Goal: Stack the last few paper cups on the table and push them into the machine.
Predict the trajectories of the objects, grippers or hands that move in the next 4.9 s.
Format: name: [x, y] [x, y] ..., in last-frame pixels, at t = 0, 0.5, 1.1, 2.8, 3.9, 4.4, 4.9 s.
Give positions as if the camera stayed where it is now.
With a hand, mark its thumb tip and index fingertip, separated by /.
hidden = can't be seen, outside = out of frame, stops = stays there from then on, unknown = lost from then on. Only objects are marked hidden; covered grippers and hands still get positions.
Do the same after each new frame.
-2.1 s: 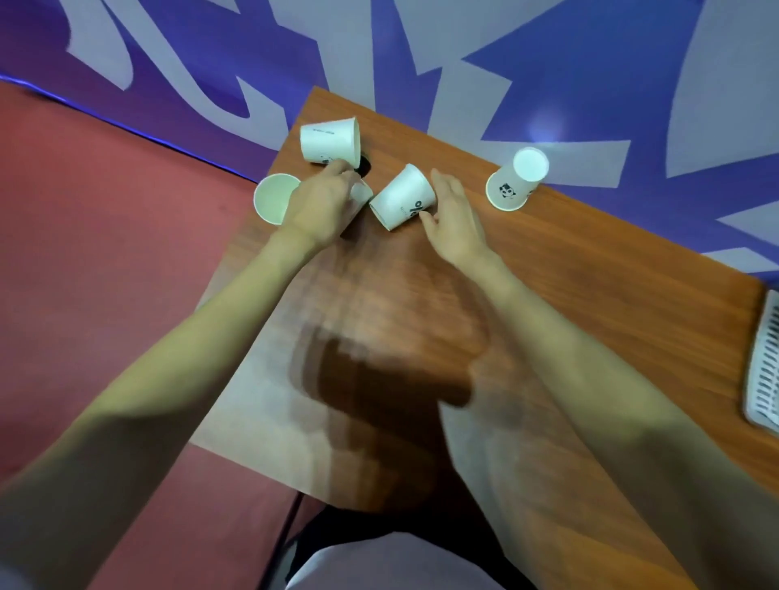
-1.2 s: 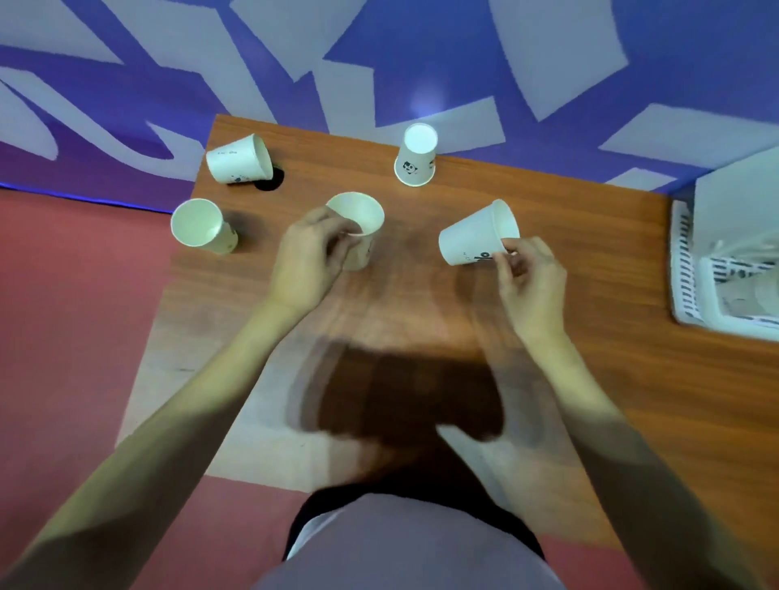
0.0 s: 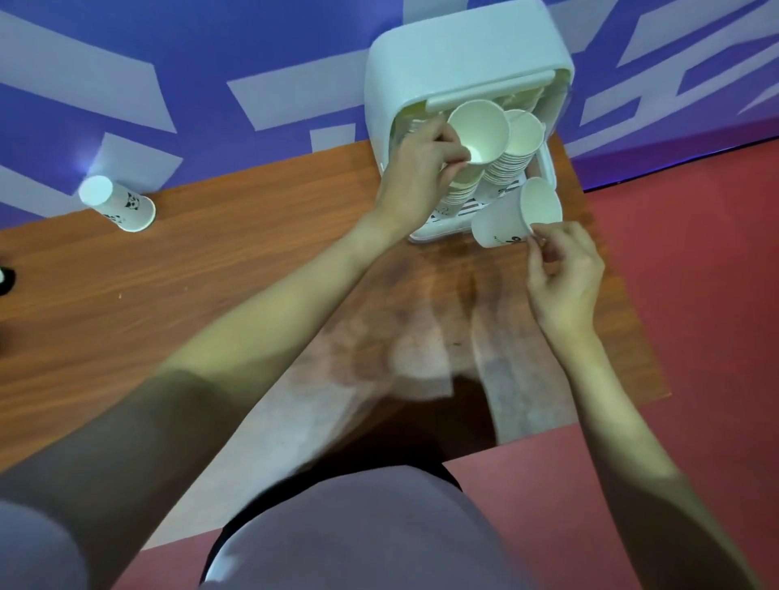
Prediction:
white paper cup: [475, 140] [462, 168] hidden hidden hidden hidden hidden
paper cup with percent logo: [516, 214] [516, 193] [469, 147] hidden hidden hidden hidden
paper cup with green print: hidden hidden hidden outside [4, 323] [170, 272] [401, 155]
paper cup with small text: outside outside outside outside [7, 262] [218, 239] [448, 208]
left hand: [459, 167]/[462, 166] [443, 189]/[448, 191] [376, 206]/[377, 198] outside outside [83, 298]/[88, 302] [367, 177]/[366, 178]
right hand: [536, 239]/[532, 228] [535, 217]/[530, 208] [491, 176]/[476, 173] [27, 305]/[20, 286] [10, 270]/[20, 272] [230, 261]/[235, 258] [466, 234]/[463, 230]

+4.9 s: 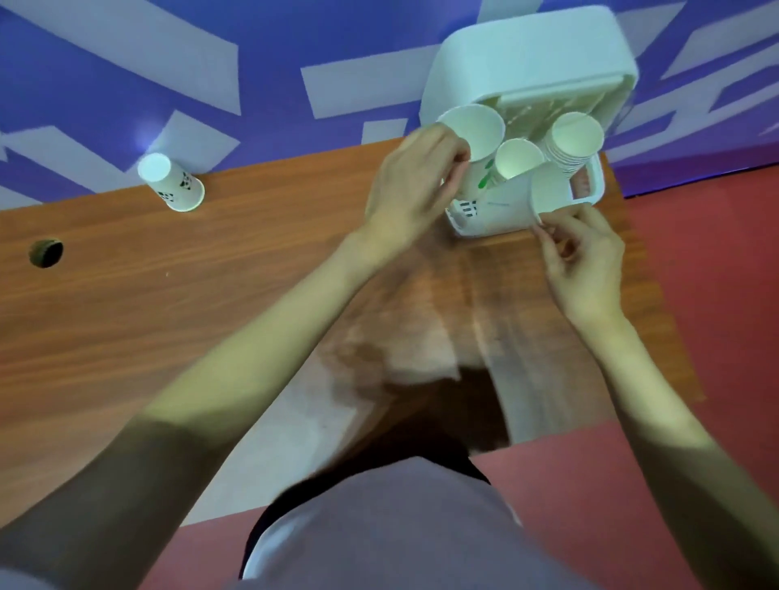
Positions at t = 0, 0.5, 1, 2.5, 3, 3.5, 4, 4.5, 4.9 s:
paper cup with green print: [472, 148] [552, 129] [521, 165] hidden hidden hidden hidden hidden hidden
paper cup with small text: [523, 201] [610, 185] [611, 164] hidden hidden hidden hidden hidden hidden
paper cup with panda print: [172, 182] [172, 182] [172, 182] [172, 182] [173, 180] [250, 221] [377, 224] [554, 126] [522, 146]
left hand: [460, 163]/[455, 166] [555, 143]/[534, 150] [500, 185]/[504, 187] [220, 188]/[207, 169] [181, 172]/[141, 171] [224, 216]/[230, 227] [358, 230]/[368, 237] [459, 212]/[457, 201] [478, 209]/[468, 196]
right hand: [541, 225]/[537, 222] [607, 220]/[601, 214] [609, 200]/[604, 195] [364, 218]/[363, 191] [287, 216]/[285, 190] [287, 224]/[292, 204] [413, 229]/[411, 230] [581, 145]/[578, 151] [555, 173]/[538, 171]

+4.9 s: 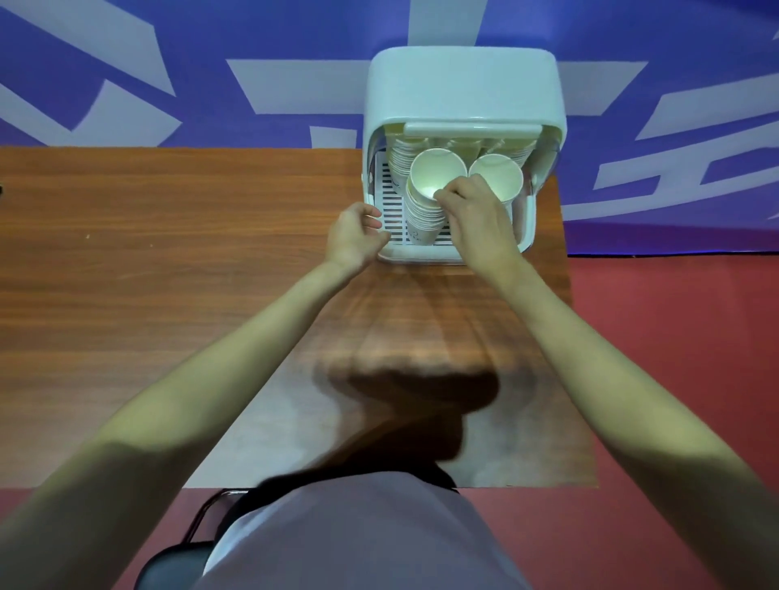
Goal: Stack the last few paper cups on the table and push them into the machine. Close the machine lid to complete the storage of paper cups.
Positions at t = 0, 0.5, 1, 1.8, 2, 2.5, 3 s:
stack of paper cups: [426, 213] [427, 212] [432, 190] [442, 185] stops
clear machine lid with white handle: [471, 131] [471, 131] [471, 131] [471, 131] [465, 129] [469, 149] [464, 192]
left hand: [384, 235]/[379, 219] [429, 241]/[403, 198] [452, 215]/[419, 183] [382, 172]/[387, 156] [418, 134]/[420, 109] [420, 153]/[431, 143] [422, 197]/[428, 193]
right hand: [461, 213]/[445, 207] [452, 208]/[445, 195] [498, 212]/[501, 203] [526, 169]/[525, 144] [523, 144]/[521, 128] [511, 155]/[514, 146] [509, 202]/[512, 196]

